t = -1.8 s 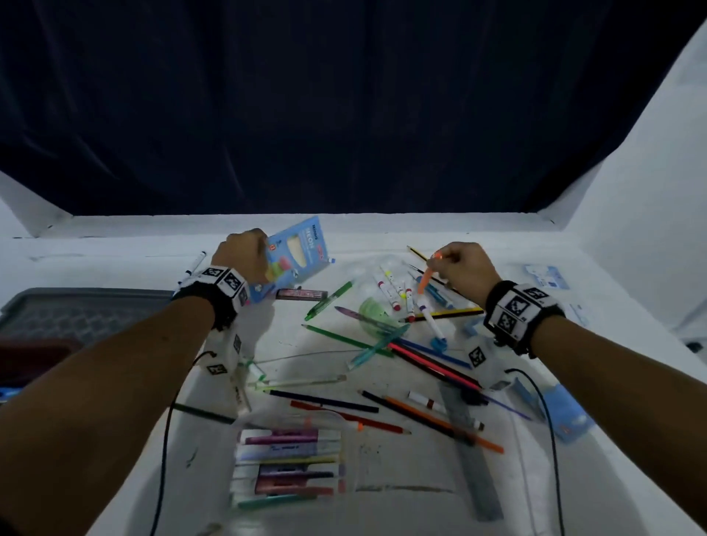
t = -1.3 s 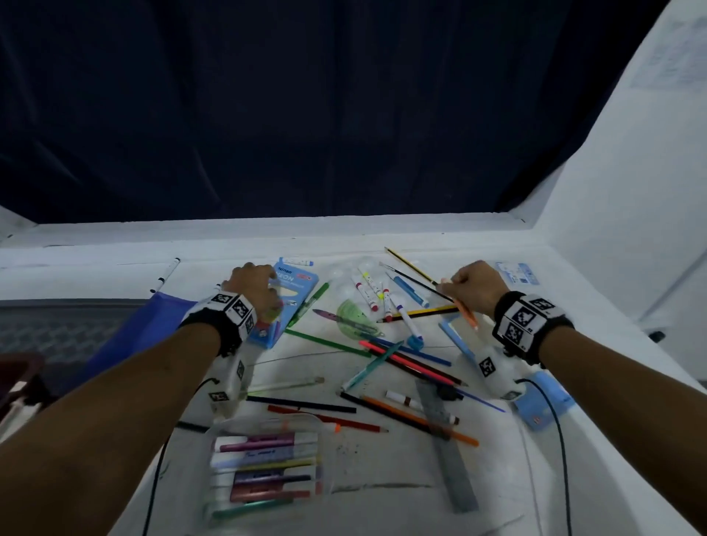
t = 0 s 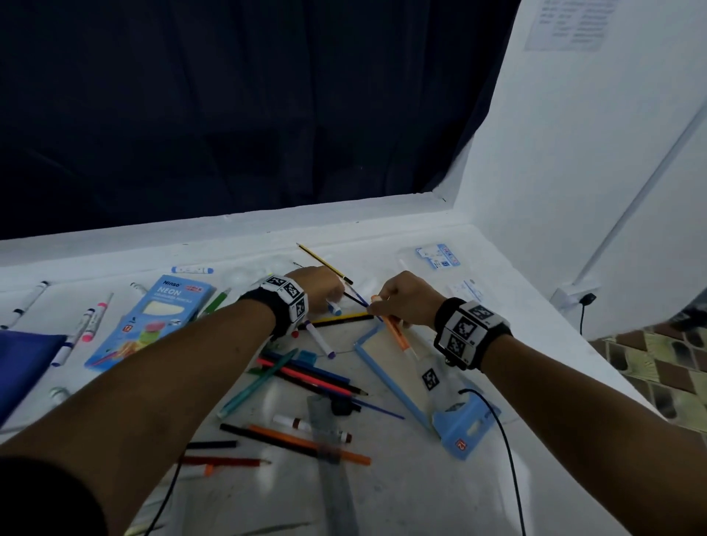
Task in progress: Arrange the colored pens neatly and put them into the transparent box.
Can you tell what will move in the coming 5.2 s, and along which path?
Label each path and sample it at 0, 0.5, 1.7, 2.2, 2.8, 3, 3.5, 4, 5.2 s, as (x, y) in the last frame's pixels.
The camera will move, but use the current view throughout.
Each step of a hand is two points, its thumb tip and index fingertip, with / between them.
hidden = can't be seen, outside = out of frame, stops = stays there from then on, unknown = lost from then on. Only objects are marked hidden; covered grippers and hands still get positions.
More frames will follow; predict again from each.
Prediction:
orange marker: (394, 329) (355, 336) (142, 480) outside outside outside outside outside outside
blue and white marker: (334, 307) (283, 288) outside outside outside outside outside outside outside
left hand: (328, 305)/(326, 301) (280, 292)/(281, 281) outside outside outside outside outside outside outside
right hand: (369, 308)/(387, 315) (328, 306)/(342, 324) (126, 494)/(156, 494) outside outside outside outside/(153, 532) outside/(154, 529) outside

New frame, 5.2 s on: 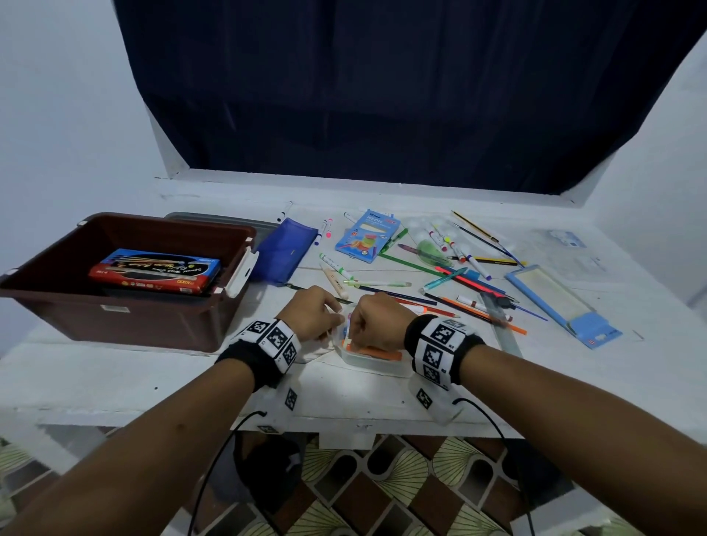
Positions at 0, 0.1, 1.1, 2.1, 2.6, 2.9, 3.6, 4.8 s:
orange marker: (373, 353) (373, 353) (373, 324) (378, 352) (373, 353) (379, 356) stops
pale peach marker: (334, 281) (334, 281) (334, 281) (334, 281) (334, 281) (334, 281) (334, 281) (415, 242)
left hand: (341, 316)/(337, 312) (341, 316)/(339, 312) (342, 317)/(339, 313) (342, 318)/(338, 315) (342, 318)/(339, 314) (341, 320)/(337, 316) (319, 289)/(323, 294) (314, 268)/(317, 265)
right hand: (354, 342)/(356, 341) (354, 342)/(356, 339) (375, 304)/(387, 299) (398, 358)/(399, 355) (383, 355)/(379, 353) (373, 353)/(376, 355) (359, 298)/(365, 301) (412, 253)/(415, 245)

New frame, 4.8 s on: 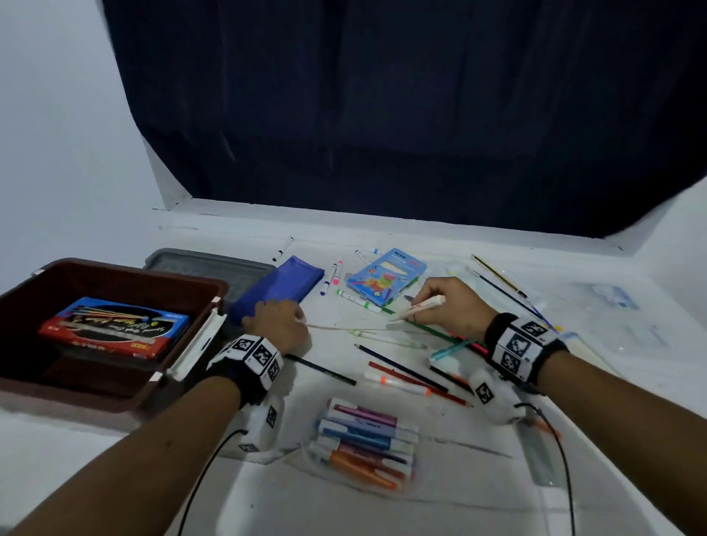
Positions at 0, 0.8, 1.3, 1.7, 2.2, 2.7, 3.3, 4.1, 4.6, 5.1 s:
orange marker: (362, 472) (362, 472) (362, 472) (362, 472) (354, 439) (367, 462) stops
pale peach marker: (418, 308) (373, 448) (352, 446) (333, 440) (360, 446) stops
left hand: (299, 327)/(304, 322) (329, 401)/(323, 409) (330, 416)/(326, 401) (318, 420)/(323, 387) (317, 418)/(323, 401) (317, 414)/(326, 390) (317, 416)/(324, 391) (314, 418)/(322, 392) (339, 381)/(340, 374) (380, 319)/(379, 315)
right hand: (414, 320)/(419, 311) (386, 448)/(385, 441) (375, 460)/(378, 458) (351, 452)/(354, 456) (349, 413)/(352, 417) (336, 458)/(343, 448) (366, 444)/(365, 441) (384, 466)/(379, 447) (421, 426)/(417, 419) (493, 343)/(495, 352)

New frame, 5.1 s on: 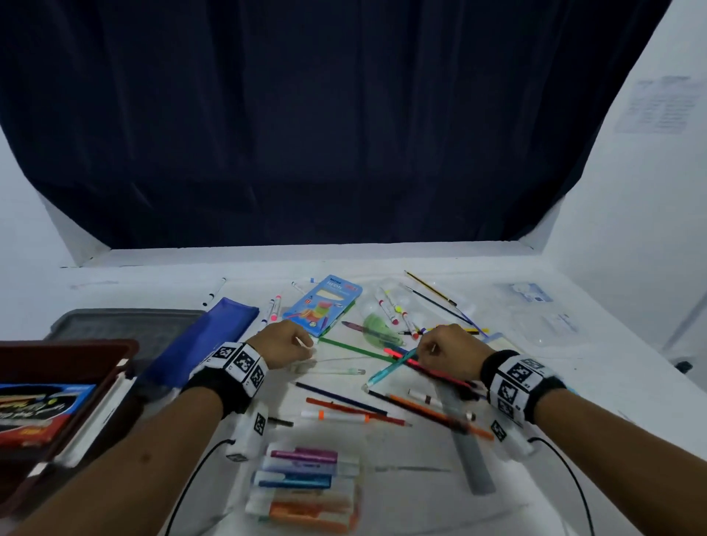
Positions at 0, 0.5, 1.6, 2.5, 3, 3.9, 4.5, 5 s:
transparent pen box: (305, 486) (305, 486) (305, 486) (305, 514) (308, 492) (312, 486) (314, 487) (304, 498)
white plastic lid: hidden hidden (452, 319) (303, 474) (307, 472) (311, 470) (314, 469) (304, 480)
left hand: (311, 352)/(312, 347) (378, 327)/(378, 312) (380, 326)/(375, 305) (259, 463)/(256, 475) (257, 467)/(267, 431) (249, 432)/(251, 439) (255, 437)/(256, 444) (258, 530)/(271, 436)
right hand: (422, 357)/(424, 366) (460, 302)/(467, 301) (484, 314)/(475, 312) outside/(328, 527) (342, 504)/(357, 437) (359, 437)/(364, 466) (363, 439)/(368, 450) (344, 521)/(366, 445)

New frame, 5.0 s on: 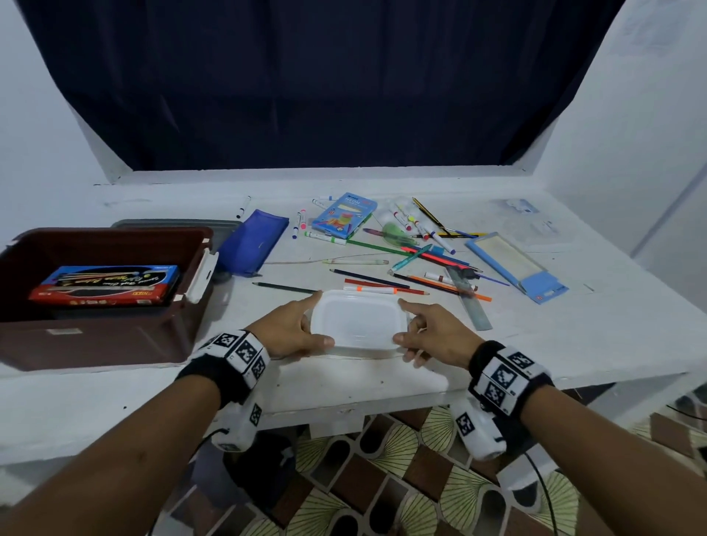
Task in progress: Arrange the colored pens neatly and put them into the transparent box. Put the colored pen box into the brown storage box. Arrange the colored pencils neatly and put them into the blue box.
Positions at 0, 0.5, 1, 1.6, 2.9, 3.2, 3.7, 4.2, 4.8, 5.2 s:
transparent pen box: (358, 334) (359, 331) (272, 234) (89, 263) (76, 277) (75, 279) (96, 274) stops
white plastic lid: (358, 320) (358, 319) (267, 216) (77, 242) (71, 267) (73, 265) (94, 261) stops
open blue pencil box: (515, 266) (515, 266) (515, 266) (515, 266) (515, 266) (515, 266) (515, 266) (515, 266) (506, 249) (486, 238)
left hand: (334, 343)/(330, 293) (321, 322)/(326, 300) (169, 228)/(171, 217) outside outside/(11, 260) outside/(17, 235) (142, 188)/(153, 186) (335, 220)/(336, 221) (430, 243)/(430, 241) (427, 244)/(427, 241)
right hand: (392, 338)/(401, 299) (394, 322)/(395, 306) (323, 217)/(329, 210) (117, 236)/(111, 227) (66, 296)/(49, 259) (38, 285)/(50, 250) (173, 227)/(188, 219) (394, 275)/(398, 272) (495, 275)/(513, 262) (512, 250)/(504, 252)

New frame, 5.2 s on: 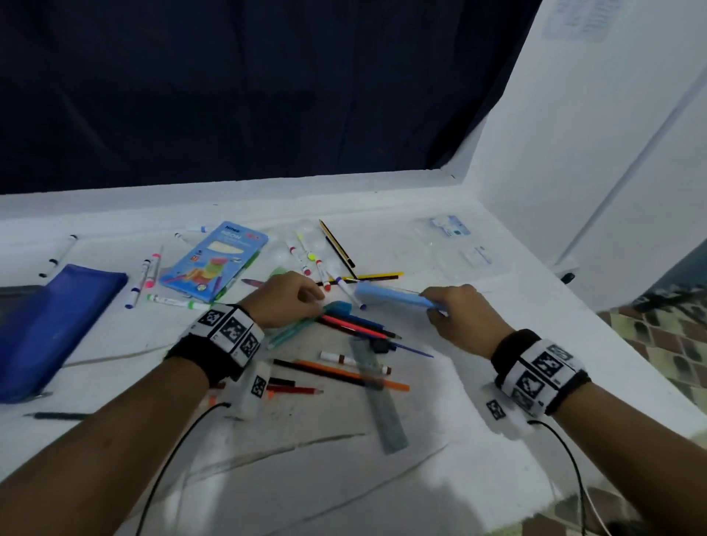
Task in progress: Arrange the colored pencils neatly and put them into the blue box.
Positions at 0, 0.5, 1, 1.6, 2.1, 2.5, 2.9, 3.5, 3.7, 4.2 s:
open blue pencil box: (400, 296) (322, 500) (319, 501) (358, 496) (326, 484) (286, 464) (285, 467) (263, 464) stops
red colored pencil: (289, 389) (289, 389) (289, 389) (289, 389) (289, 389) (289, 389) (289, 389) (289, 389) (289, 389) (227, 386)
left hand: (321, 308)/(324, 301) (254, 424)/(265, 397) (274, 485)/(286, 459) (242, 505)/(244, 484) (224, 429)/(229, 416) (184, 458)/(189, 426) (239, 478)/(228, 469) (163, 498)/(180, 459) (165, 498)/(183, 457) (164, 496)/(185, 452)
right hand: (434, 311)/(424, 312) (367, 450)/(345, 470) (372, 415)/(357, 419) (376, 445)/(345, 405) (328, 424)/(307, 420) (292, 425)/(282, 408) (345, 439)/(337, 413) (339, 428)/(342, 419) (336, 426)/(351, 435) (278, 386)/(281, 377)

